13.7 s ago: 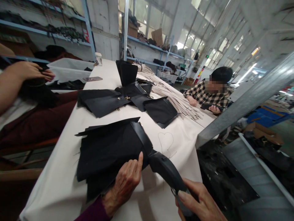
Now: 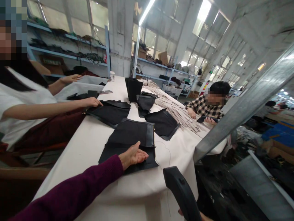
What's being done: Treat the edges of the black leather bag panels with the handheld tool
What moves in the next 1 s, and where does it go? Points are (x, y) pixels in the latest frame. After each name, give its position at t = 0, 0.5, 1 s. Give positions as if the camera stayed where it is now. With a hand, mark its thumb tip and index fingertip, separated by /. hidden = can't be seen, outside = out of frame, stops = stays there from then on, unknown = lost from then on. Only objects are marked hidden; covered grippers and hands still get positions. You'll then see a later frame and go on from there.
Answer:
left hand: (140, 143)/(147, 151) (147, 152)/(150, 159) (145, 167)/(149, 163)

